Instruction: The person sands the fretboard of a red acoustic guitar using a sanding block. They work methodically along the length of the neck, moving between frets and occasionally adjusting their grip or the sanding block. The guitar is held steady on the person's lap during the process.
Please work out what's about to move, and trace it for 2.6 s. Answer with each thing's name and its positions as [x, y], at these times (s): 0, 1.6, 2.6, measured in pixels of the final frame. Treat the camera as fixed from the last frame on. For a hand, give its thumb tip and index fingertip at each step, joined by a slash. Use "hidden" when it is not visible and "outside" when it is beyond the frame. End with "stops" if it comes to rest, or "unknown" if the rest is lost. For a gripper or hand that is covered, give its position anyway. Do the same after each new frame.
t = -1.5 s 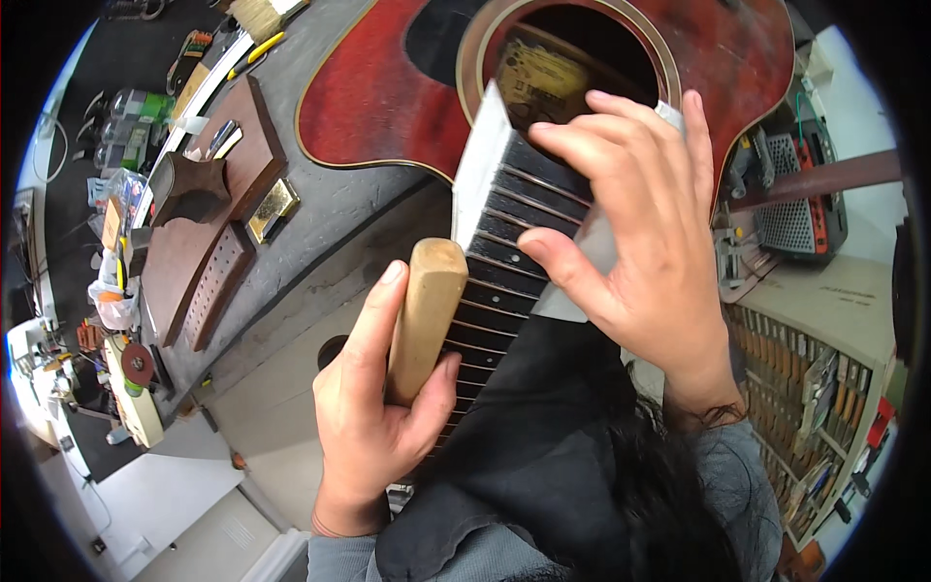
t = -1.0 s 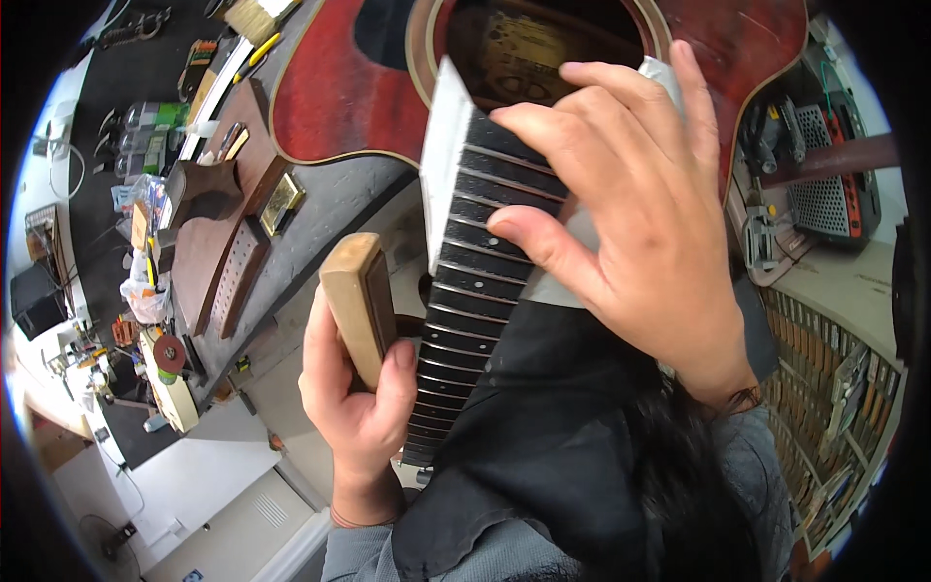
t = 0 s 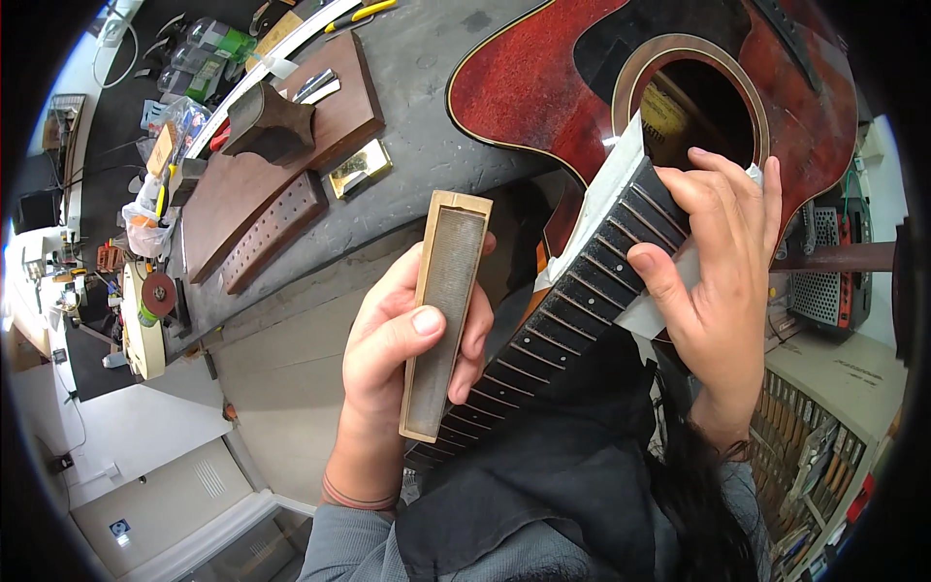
wooden sanding block: [444, 313] [522, 264] [527, 257]
red acoustic guitar: [669, 167] [649, 171] [649, 169]
left hand: [439, 312]/[486, 237] [524, 314]/[511, 206] [529, 298]/[516, 197]
right hand: [635, 249]/[668, 178] [618, 247]/[650, 172] [614, 249]/[647, 172]

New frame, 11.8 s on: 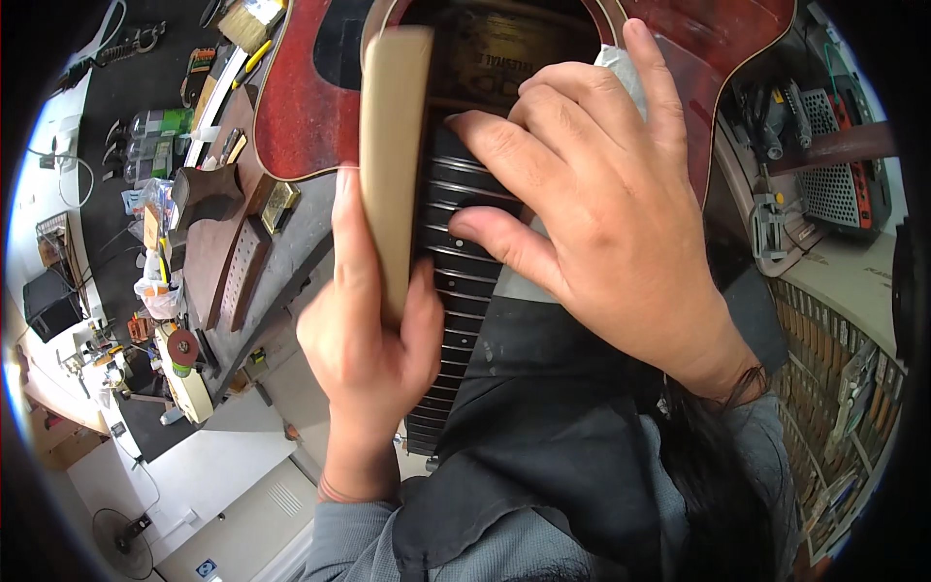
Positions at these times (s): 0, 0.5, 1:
wooden sanding block: [393, 175] [384, 152] [320, 143]
left hand: [406, 253]/[333, 165] [403, 234]/[331, 132] [339, 209]/[234, 122]

